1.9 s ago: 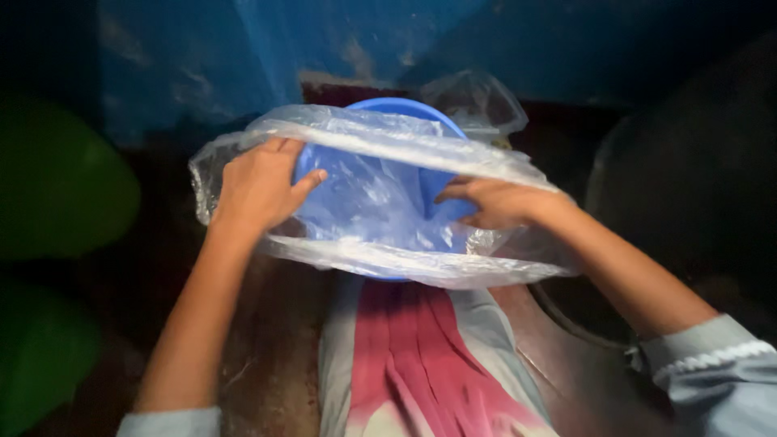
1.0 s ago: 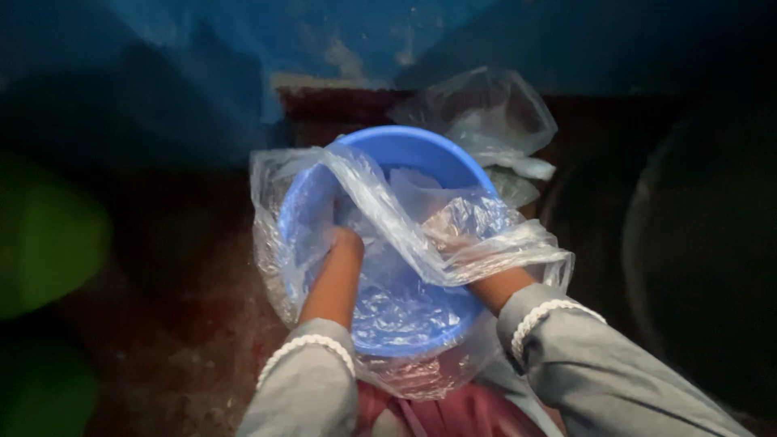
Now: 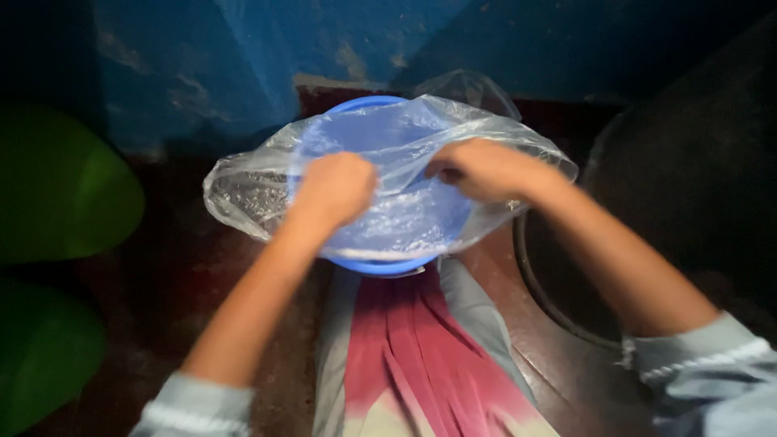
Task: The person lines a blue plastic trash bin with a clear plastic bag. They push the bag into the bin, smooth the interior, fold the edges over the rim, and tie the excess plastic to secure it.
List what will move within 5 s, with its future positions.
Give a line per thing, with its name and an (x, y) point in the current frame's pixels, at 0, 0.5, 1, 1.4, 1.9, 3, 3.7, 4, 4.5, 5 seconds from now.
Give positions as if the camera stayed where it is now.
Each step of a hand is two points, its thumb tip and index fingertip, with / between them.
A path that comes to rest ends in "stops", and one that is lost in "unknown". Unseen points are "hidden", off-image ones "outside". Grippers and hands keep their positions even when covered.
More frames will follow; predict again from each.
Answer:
clear plastic bag: (388, 188) (392, 240) (393, 223) (422, 163) (444, 196) (405, 185) (400, 235) (405, 245) (408, 243) (412, 246)
left hand: (361, 185)/(354, 187) (377, 222)/(377, 209) (368, 199)/(367, 181) (368, 176)/(370, 148) (367, 147)/(367, 118) (377, 195)/(378, 189) (388, 245)/(379, 237) (377, 241)/(366, 233) (398, 239)/(391, 232) (401, 240)/(396, 233)
right hand: (445, 183)/(433, 174) (392, 226)/(388, 223) (413, 226)/(404, 218) (446, 143)/(430, 119) (448, 194)/(423, 155) (416, 196)/(408, 199) (409, 228)/(394, 221) (414, 252)/(400, 245) (405, 239)/(395, 230) (411, 242)/(400, 230)

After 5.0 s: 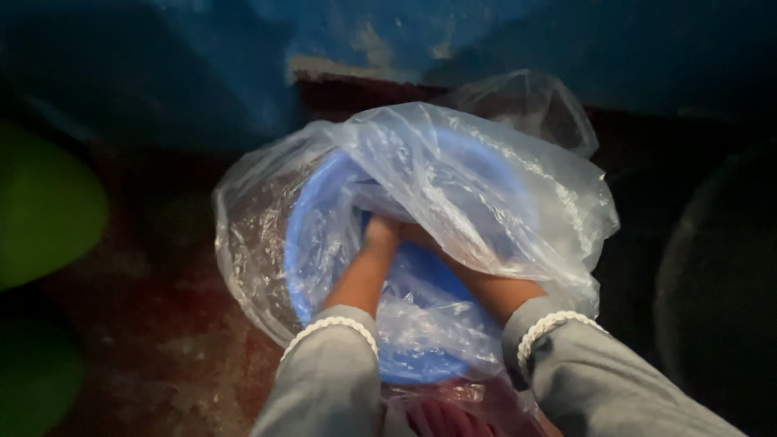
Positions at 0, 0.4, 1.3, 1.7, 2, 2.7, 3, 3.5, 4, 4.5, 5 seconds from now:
clear plastic bag: (415, 245) (406, 254) (401, 254) (405, 250) (394, 225) (435, 308) (434, 300) (418, 265) (396, 234) (410, 244) (401, 247)
blue plastic trash bin: (413, 255) (413, 255) (413, 255) (413, 255) (413, 255) (413, 255) (413, 255) (413, 255) (393, 255) (408, 274) (408, 274)
left hand: (403, 238)/(396, 227) (368, 249)/(359, 239) (368, 249)/(363, 234) (385, 256)/(383, 239) (388, 251)/(389, 232) (317, 342)/(301, 324) (331, 342)/(316, 327) (355, 232)/(324, 165) (305, 158)/(299, 141) (290, 251)/(272, 201) (260, 283)/(257, 261)
right hand: (416, 243)/(403, 227) (415, 242)/(401, 224) (418, 227)/(403, 206) (424, 237)/(406, 213) (419, 250)/(392, 223) (553, 332)/(560, 270) (559, 321)/(574, 263) (476, 240)/(485, 168) (464, 153)/(452, 143) (527, 216)/(516, 192) (503, 297)/(519, 254)

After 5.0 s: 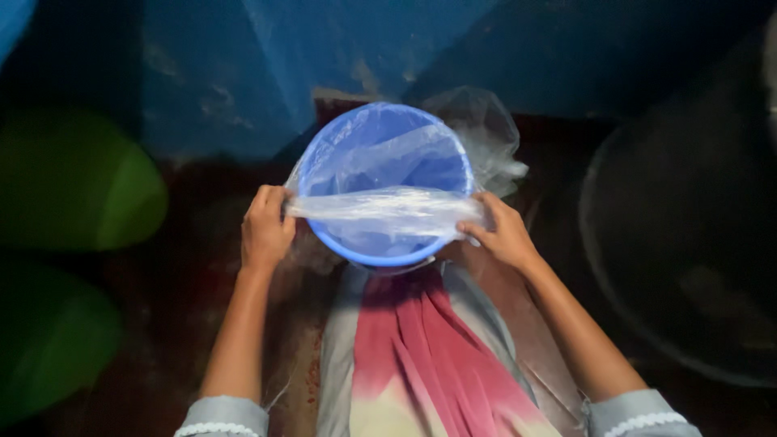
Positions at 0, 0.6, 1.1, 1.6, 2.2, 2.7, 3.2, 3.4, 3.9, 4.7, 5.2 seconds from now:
clear plastic bag: (386, 188) (391, 190) (394, 186) (395, 191) (393, 210) (389, 203) (389, 205) (389, 212) (399, 221) (396, 213) (405, 230)
blue plastic trash bin: (385, 186) (385, 186) (385, 186) (385, 186) (385, 186) (385, 186) (385, 186) (385, 186) (385, 186) (395, 210) (406, 228)
left hand: (289, 213)/(290, 194) (307, 208)/(312, 219) (307, 241)/(315, 238) (288, 192)/(292, 202) (289, 225)/(292, 231) (312, 157)/(316, 160) (304, 147)/(298, 151) (314, 156)/(309, 160) (304, 203)/(301, 207) (317, 219)/(306, 196) (377, 225)/(384, 193)
right hand: (461, 227)/(473, 199) (468, 245)/(476, 206) (453, 272)/(446, 259) (495, 194)/(488, 198) (466, 236)/(466, 230) (458, 142)/(457, 145) (440, 126)/(442, 135) (438, 133)/(438, 144) (461, 149)/(454, 156) (488, 212)/(490, 215) (398, 279)/(392, 252)

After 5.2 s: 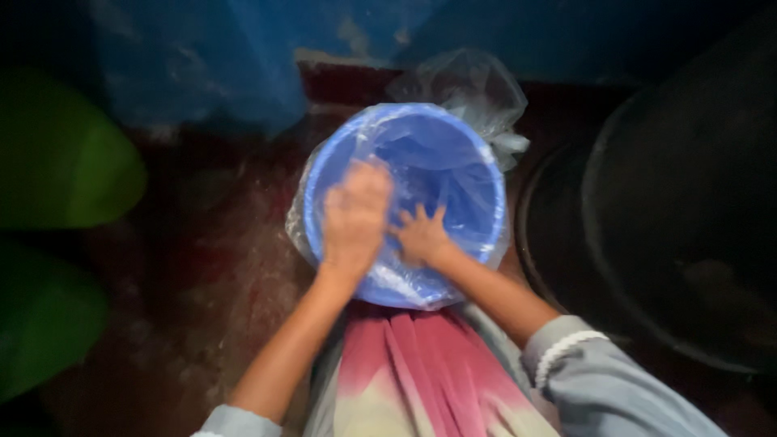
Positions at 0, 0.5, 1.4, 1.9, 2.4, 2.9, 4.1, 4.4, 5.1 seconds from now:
clear plastic bag: (401, 206) (401, 236) (402, 225) (412, 242) (402, 238) (395, 233) (382, 184) (389, 201) (388, 190)
blue plastic trash bin: (406, 205) (406, 205) (406, 205) (406, 205) (406, 205) (406, 205) (382, 184) (389, 201) (388, 186)
left hand: (372, 206)/(378, 171) (385, 231)/(381, 229) (359, 180)/(357, 179) (379, 217)/(371, 218) (379, 216)/(376, 218) (369, 205)/(366, 206) (291, 164)/(297, 171) (287, 181)/(279, 185) (319, 197)/(304, 186)
right hand: (394, 256)/(386, 227) (407, 222)/(413, 203) (403, 167)/(407, 155) (421, 220)/(419, 195) (413, 210)/(418, 204) (404, 204)/(407, 205) (457, 117)/(438, 130) (462, 142)/(450, 142) (480, 192)/(494, 168)

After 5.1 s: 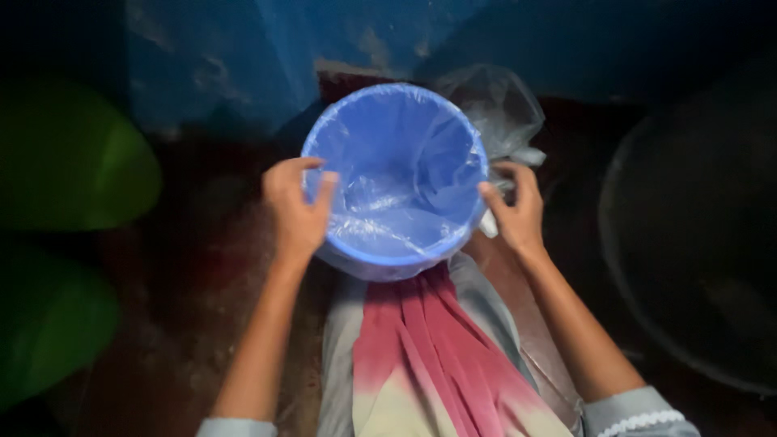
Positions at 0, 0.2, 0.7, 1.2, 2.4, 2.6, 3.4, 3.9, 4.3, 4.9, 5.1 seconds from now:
clear plastic bag: (395, 180) (390, 176) (394, 187) (395, 180) (417, 218) (404, 225) (419, 273) (407, 235) (410, 242) (414, 272) (408, 258)
blue plastic trash bin: (395, 176) (390, 173) (395, 184) (396, 179) (411, 191) stops
left hand: (329, 182)/(316, 171) (418, 261)/(396, 241) (385, 246)/(362, 225) (338, 244)/(346, 242) (415, 221)/(419, 207) (407, 229)/(413, 212) (391, 266)/(389, 225) (391, 238)/(386, 227) (383, 253)/(375, 237) (371, 233)/(382, 220) (389, 228)/(389, 217)
right hand: (481, 185)/(496, 166) (417, 276)/(414, 236) (481, 227)/(476, 224) (461, 235)/(450, 224) (439, 290)/(463, 282) (432, 263)/(433, 249) (412, 235)/(415, 219) (378, 266)/(377, 262) (426, 241)/(430, 230) (414, 237)/(421, 225) (403, 234)/(409, 224)

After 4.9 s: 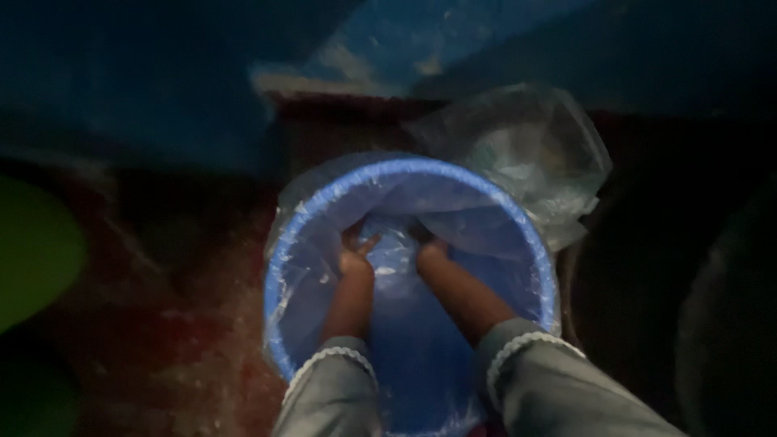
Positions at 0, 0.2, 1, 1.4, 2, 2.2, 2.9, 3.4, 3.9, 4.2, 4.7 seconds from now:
clear plastic bag: (409, 294) (402, 286) (396, 230) (400, 229) (406, 209) (407, 208) (420, 206) (422, 203) (426, 211) (432, 209) (427, 226)
blue plastic trash bin: (410, 299) (410, 299) (410, 299) (410, 299) (410, 299) (410, 299) (432, 260) (423, 258) (430, 282) (438, 278) (431, 273)
left hand: (357, 255)/(369, 237) (379, 254)/(379, 239) (275, 198)/(279, 192) (269, 260)/(275, 254) (285, 285)/(311, 268) (318, 298)/(314, 279) (312, 281)/(312, 260) (315, 265)/(322, 250) (337, 283)/(333, 260) (331, 279)/(333, 253) (307, 228)/(316, 215)
right hand: (408, 249)/(415, 234) (395, 256)/(402, 241) (503, 235)/(489, 232) (540, 234)/(529, 227) (522, 233)/(508, 231) (525, 251)/(506, 243) (497, 253)/(474, 250) (503, 223)/(485, 216) (549, 236)/(542, 224) (538, 215)/(541, 199) (522, 205)/(517, 189)

